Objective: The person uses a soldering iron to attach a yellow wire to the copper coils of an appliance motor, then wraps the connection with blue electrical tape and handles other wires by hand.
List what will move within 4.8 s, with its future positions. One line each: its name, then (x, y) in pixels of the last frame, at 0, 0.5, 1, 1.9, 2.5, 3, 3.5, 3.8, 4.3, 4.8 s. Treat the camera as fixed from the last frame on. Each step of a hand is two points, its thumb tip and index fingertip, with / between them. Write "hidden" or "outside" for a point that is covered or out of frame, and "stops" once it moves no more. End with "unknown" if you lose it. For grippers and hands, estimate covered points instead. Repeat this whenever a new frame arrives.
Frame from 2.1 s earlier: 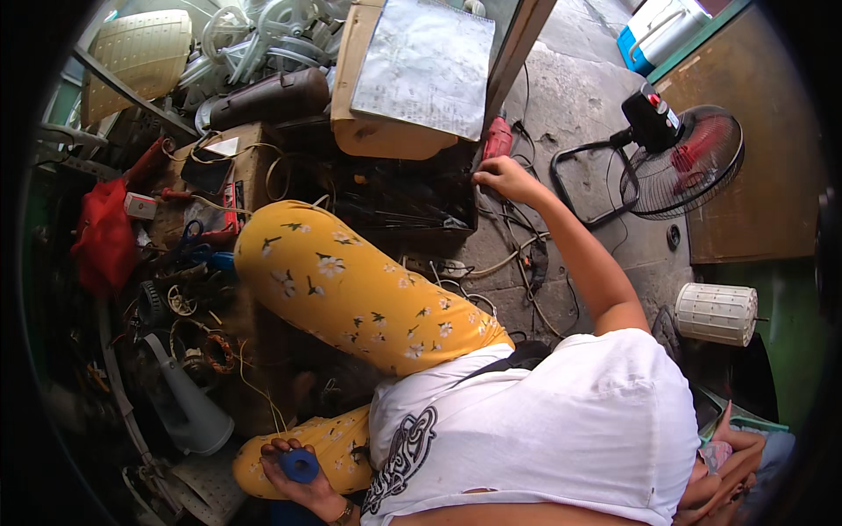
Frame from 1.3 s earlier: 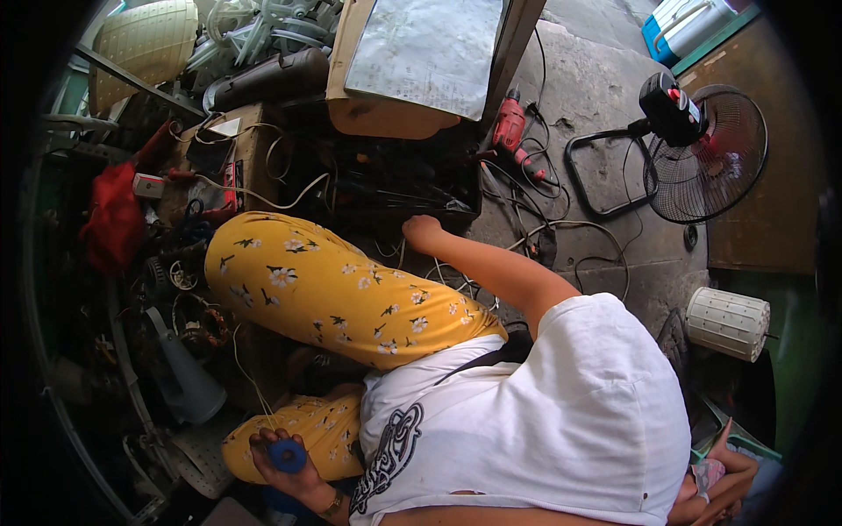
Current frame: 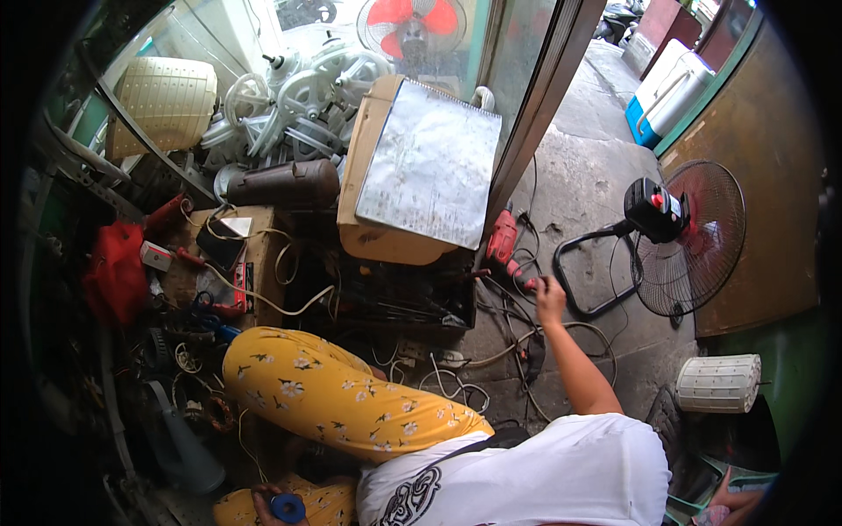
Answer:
blue spool: (287, 508) (265, 489) (267, 497) (273, 507) (258, 494) (272, 492) (218, 414) (178, 305) (184, 309) (179, 322)
black electric fan with red blades: (664, 234) (674, 237) (659, 245) (647, 230) (645, 237) (441, 385) stops
yellow wire: (247, 450) (248, 442) (248, 448) (242, 454) (243, 456) (284, 514) (273, 516) (254, 469) (247, 464) (247, 464)
green wire: hidden hidden hidden hidden hidden (284, 519) (272, 518) (259, 478) (251, 475) (251, 475)
left hand: (251, 491)/(259, 485) (227, 471)/(232, 467) (226, 482)/(229, 478) (236, 496)/(250, 488) (231, 491)/(237, 483) (253, 477)/(245, 465) (259, 478)/(245, 467) (284, 504)/(266, 501) (266, 495)/(252, 489) (197, 495)/(188, 486)
right hand: (536, 279)/(541, 275) (573, 307)/(582, 305) (548, 286)/(558, 293) (556, 277)/(569, 271) (550, 263)/(560, 253) (305, 479)/(252, 475) (240, 406)/(203, 388) (184, 312)/(171, 290) (192, 314)/(178, 293) (226, 337)/(219, 339)

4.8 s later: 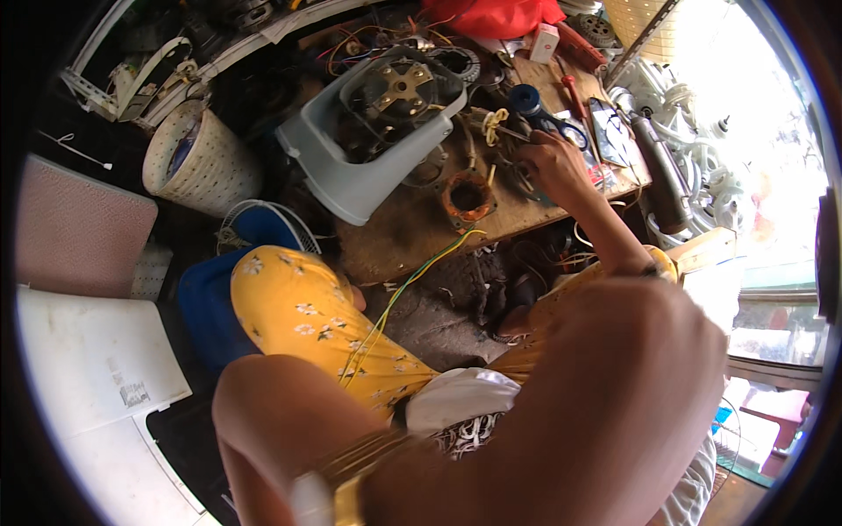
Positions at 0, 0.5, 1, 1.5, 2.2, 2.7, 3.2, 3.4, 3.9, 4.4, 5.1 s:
yellow wire: (388, 309) (450, 250) (447, 253) (463, 251) (454, 264) (448, 251) (453, 248) (453, 250) (456, 252) (459, 251) (460, 246)
green wire: (385, 310) (421, 271) (434, 258) (451, 248) (442, 246) (450, 225) (457, 211) (458, 210) (461, 213) (463, 212) (458, 207)
short cream insulation sleeve: (491, 175) (491, 175) (491, 175) (491, 175) (491, 175) (491, 175) (491, 175) (491, 175) hidden hidden (473, 197)
left hand: (642, 361)/(646, 340) (446, 303)/(436, 286) (428, 263)/(417, 255) (454, 261)/(447, 256) (453, 254)/(445, 246) (454, 227)/(448, 218) (460, 214)/(453, 208) (458, 217)/(451, 210) (459, 218)/(453, 211) (459, 216)/(454, 209) (466, 205)/(459, 204)
right hand: (529, 166)/(520, 156) (522, 171)/(514, 163) (515, 166)/(514, 166) (514, 167)/(508, 164) (513, 163)/(505, 141) (501, 178)/(498, 178) (521, 144)/(515, 134) (500, 174)/(488, 166) (504, 185)/(499, 175) (504, 188)/(500, 176) (481, 201)/(478, 188)

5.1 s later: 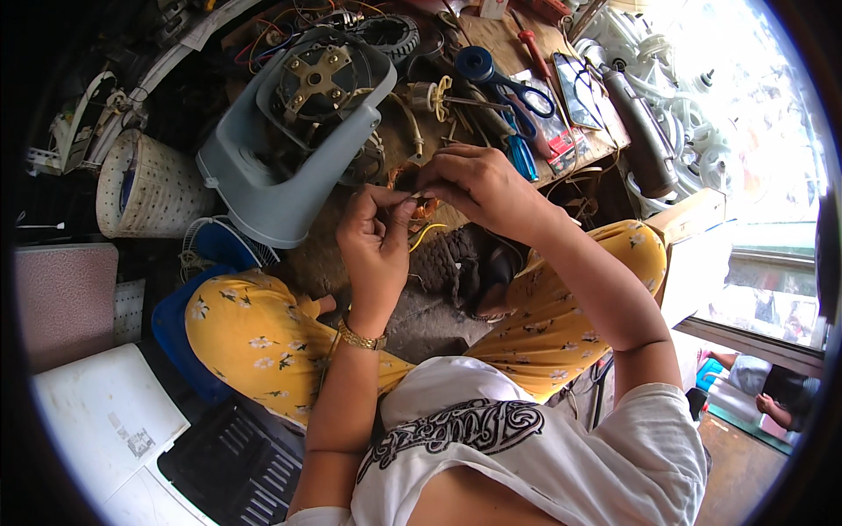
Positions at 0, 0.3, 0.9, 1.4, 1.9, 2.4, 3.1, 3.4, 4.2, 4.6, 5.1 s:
yellow wire: (418, 241) (407, 248) (411, 248) (413, 247) (415, 246) (416, 244) (406, 249) (401, 257) (408, 242) (413, 231) (416, 220)
green wire: (410, 197) (399, 241) (405, 228) (407, 223) (406, 221) (404, 224) (411, 237) (400, 251) (340, 344) stops
short cream insulation sleeve: (420, 195) (442, 198) (442, 196) (436, 196) (426, 210) (417, 211) (426, 200) stops
short cream insulation sleeve: hidden hidden hidden hidden hidden hidden hidden hidden (448, 129) (445, 151) (439, 183)
left hand: (414, 202)/(406, 202) (395, 235)/(387, 234) (405, 239)/(399, 236) (403, 234)/(397, 231) (401, 230)/(394, 226) (402, 224)/(393, 226) (391, 235)/(382, 226) (383, 251)/(373, 242) (400, 246)/(396, 241) (400, 237)/(394, 234) (414, 229)/(408, 225)
right hand: (429, 198)/(425, 184) (453, 197)/(450, 186) (452, 194)/(450, 182) (448, 195)/(448, 183) (439, 202)/(438, 190) (433, 203)/(435, 192) (473, 120)/(462, 108) (462, 123)/(458, 114) (465, 136)/(460, 123) (459, 172)/(445, 159) (447, 188)/(439, 176)

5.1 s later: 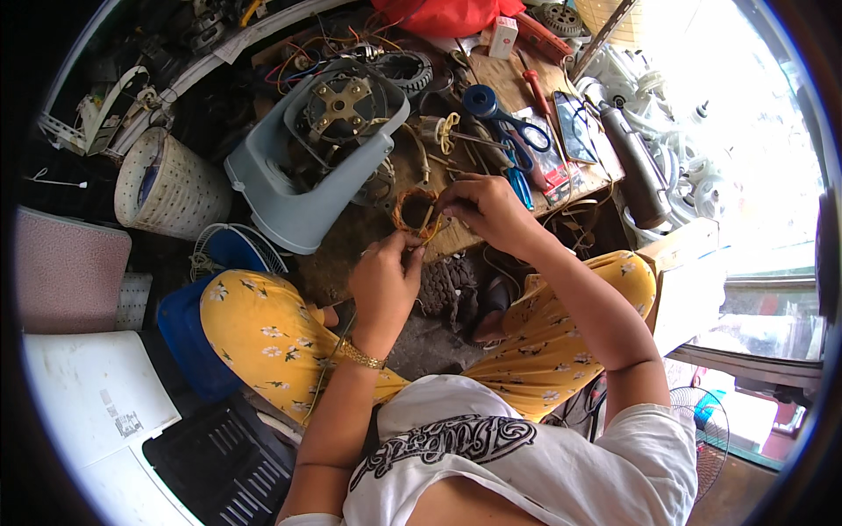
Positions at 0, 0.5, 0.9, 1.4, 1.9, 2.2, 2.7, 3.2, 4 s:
yellow wire: (418, 241) (421, 241) (420, 240) (421, 239) (431, 232) (431, 231) (427, 233) (426, 232) (424, 224)
short cream insulation sleeve: (441, 208) (457, 194) (452, 200) (456, 209) (455, 210) (449, 216) (440, 222) (438, 224) (436, 213)
left hand: (416, 249)/(411, 245) (420, 246)/(414, 243) (419, 246)/(414, 243) (421, 244)/(416, 239) (431, 238)/(428, 232) (431, 235)/(429, 230) (430, 235)/(427, 230) (425, 235)/(421, 230) (419, 233)/(416, 224)
right hand: (448, 213)/(441, 202) (461, 180)/(462, 155) (453, 191)/(450, 163) (458, 208)/(451, 180) (460, 207)/(454, 179) (459, 203)/(460, 177) (450, 215)/(448, 198) (447, 215)/(446, 214) (443, 195)/(444, 200)

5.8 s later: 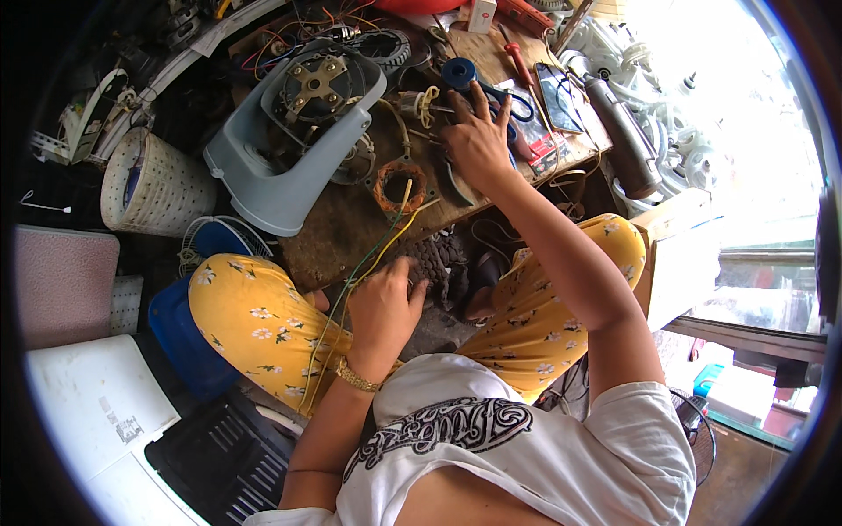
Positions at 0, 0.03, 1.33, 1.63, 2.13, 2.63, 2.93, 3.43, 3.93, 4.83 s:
yellow wire: (378, 259) (378, 259) (378, 259) (368, 257) (392, 249) (413, 235) stops
green wire: (355, 274) (355, 274) (355, 274) (355, 274) (381, 239) (388, 232) (391, 228) (395, 214) stops
left hand: (420, 281)/(410, 270) (421, 281)/(412, 269) (419, 291)/(407, 264) (427, 269)/(400, 230) (394, 267)/(383, 248) (403, 246)/(397, 238) (398, 235)/(391, 234) (397, 224)/(391, 222) (400, 217)/(396, 213) (399, 219)/(397, 213)
right hand: (452, 144)/(448, 139) (452, 143)/(447, 139) (440, 150)/(444, 138) (454, 177)/(447, 163) (427, 205)/(424, 197) (429, 205)/(421, 198) (430, 201)/(421, 191) (433, 191)/(425, 183) (471, 138)/(463, 125) (422, 205)/(419, 193)

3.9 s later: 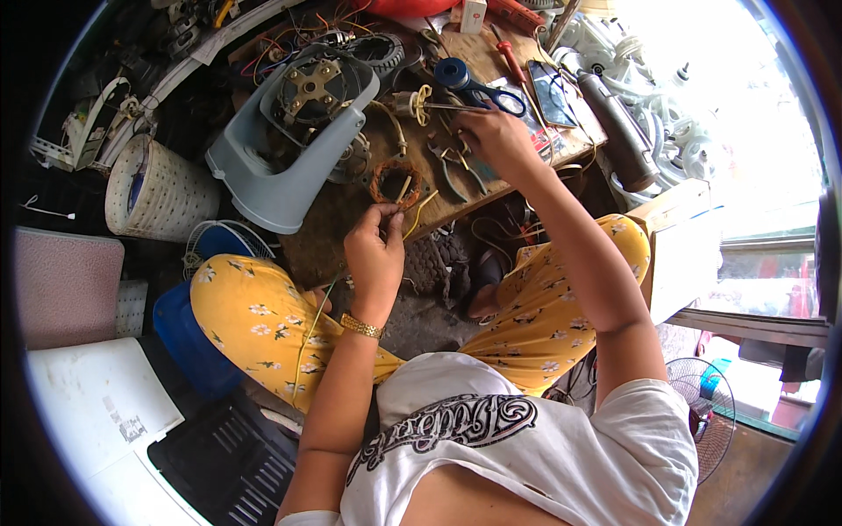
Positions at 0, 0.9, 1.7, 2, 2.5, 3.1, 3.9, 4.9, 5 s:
right hand: (465, 136)/(457, 123) (418, 202)/(415, 190) (462, 159)/(468, 147) (456, 143)/(460, 139) (451, 164)/(451, 149) (428, 187)/(424, 179) (428, 190)/(423, 183) (419, 207)/(415, 194) (419, 206)/(415, 194)

